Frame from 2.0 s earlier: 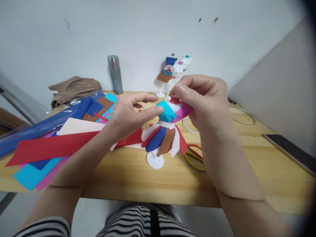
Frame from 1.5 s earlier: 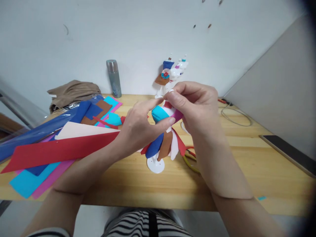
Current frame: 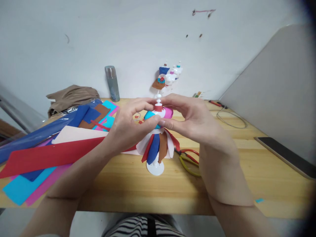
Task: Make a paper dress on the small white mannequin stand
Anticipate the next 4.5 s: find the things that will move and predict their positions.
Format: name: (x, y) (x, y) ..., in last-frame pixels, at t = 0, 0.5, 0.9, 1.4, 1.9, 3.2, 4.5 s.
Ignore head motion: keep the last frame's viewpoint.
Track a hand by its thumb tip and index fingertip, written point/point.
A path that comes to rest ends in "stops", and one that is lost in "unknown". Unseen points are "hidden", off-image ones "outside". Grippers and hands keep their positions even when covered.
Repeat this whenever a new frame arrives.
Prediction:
left hand: (158, 117)/(156, 116) (159, 106)/(154, 122) (157, 110)/(155, 118) (156, 115)/(153, 117) (152, 115)/(151, 117) (159, 121)/(160, 123) (166, 120)/(167, 112)
right hand: (154, 124)/(153, 110) (154, 125)/(152, 112) (166, 119)/(168, 118) (158, 131)/(158, 131) (158, 126)/(160, 130) (151, 108)/(160, 107) (156, 99)/(159, 98)

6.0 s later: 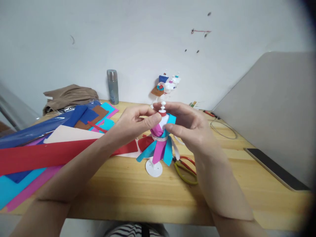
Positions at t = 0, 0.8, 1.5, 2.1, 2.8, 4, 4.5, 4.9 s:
small white mannequin stand with multicolored paper petal dress: (159, 138) (159, 139) (159, 138) (159, 140) (166, 149) (175, 135) (174, 136) (173, 137)
left hand: (166, 122)/(159, 124) (159, 129)/(158, 121) (164, 126)/(160, 120) (169, 123)/(167, 116) (171, 131)/(172, 123) (172, 139)/(175, 133) (171, 135)/(173, 134) (172, 136)/(173, 137)
right hand: (162, 126)/(160, 108) (163, 130)/(160, 110) (159, 128)/(158, 109) (162, 123)/(159, 111) (174, 117)/(174, 118) (184, 102)/(184, 106) (181, 104)/(182, 109) (178, 105)/(180, 112)

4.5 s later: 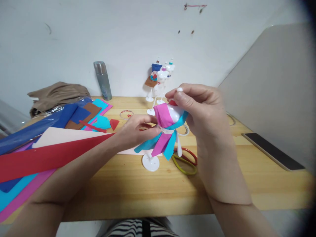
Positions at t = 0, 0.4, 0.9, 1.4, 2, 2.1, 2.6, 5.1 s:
small white mannequin stand with multicolored paper petal dress: (166, 130) (165, 132) (166, 131) (165, 133) (165, 132) (166, 131) (167, 129) (139, 147)
left hand: (164, 129)/(167, 128) (165, 130)/(167, 131) (161, 130)/(156, 139) (160, 133)/(155, 140) (164, 132)/(158, 138) (165, 134)/(160, 139) (166, 118)/(167, 120) unknown
right hand: (170, 92)/(172, 98) (167, 94)/(171, 102) (164, 95)/(168, 104) (161, 96)/(167, 108) (163, 94)/(170, 107) (164, 93)/(171, 107) (167, 92)/(169, 97) (140, 138)/(140, 141)

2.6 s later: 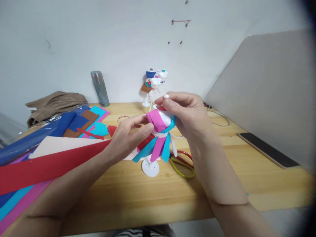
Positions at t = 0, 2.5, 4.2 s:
small white mannequin stand with multicolored paper petal dress: (159, 134) (136, 153) (136, 154)
right hand: (157, 100)/(159, 104) (137, 143)/(137, 147) (139, 147)/(144, 154)

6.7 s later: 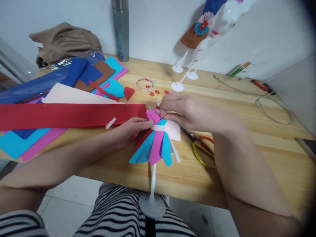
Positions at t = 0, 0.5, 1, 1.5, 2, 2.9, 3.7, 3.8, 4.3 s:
left hand: (159, 122)/(154, 132) (161, 123)/(154, 132) (165, 124)/(161, 129) (163, 121)/(161, 131) (164, 118)/(160, 132) (166, 120)/(161, 132) (161, 111)/(160, 129) (162, 113)/(157, 131) (164, 118)/(152, 133)
right hand: (161, 114)/(166, 121) (161, 114)/(167, 120) (163, 106)/(162, 113) (174, 110)/(165, 117) (168, 110)/(169, 119) (162, 110)/(164, 118) (167, 116)/(164, 121) (168, 115)/(167, 123) (163, 113)/(169, 125)

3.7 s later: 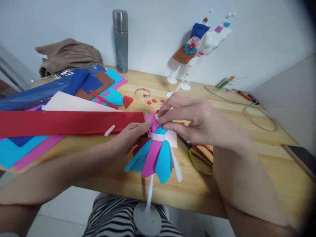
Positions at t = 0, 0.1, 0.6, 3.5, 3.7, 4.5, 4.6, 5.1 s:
small white mannequin stand with multicolored paper petal dress: (158, 137) (158, 137) (158, 138) (161, 137) (161, 137) (159, 136) (159, 135) (166, 143)
left hand: (159, 119)/(158, 136) (160, 121)/(155, 138) (161, 125)/(150, 140) unknown
right hand: (164, 123)/(161, 129) (165, 123)/(164, 131) (160, 122)/(166, 132) (167, 125)/(170, 134) (165, 124)/(168, 133) (159, 124)/(164, 128) (160, 120)/(162, 125) (185, 107)/(180, 110)

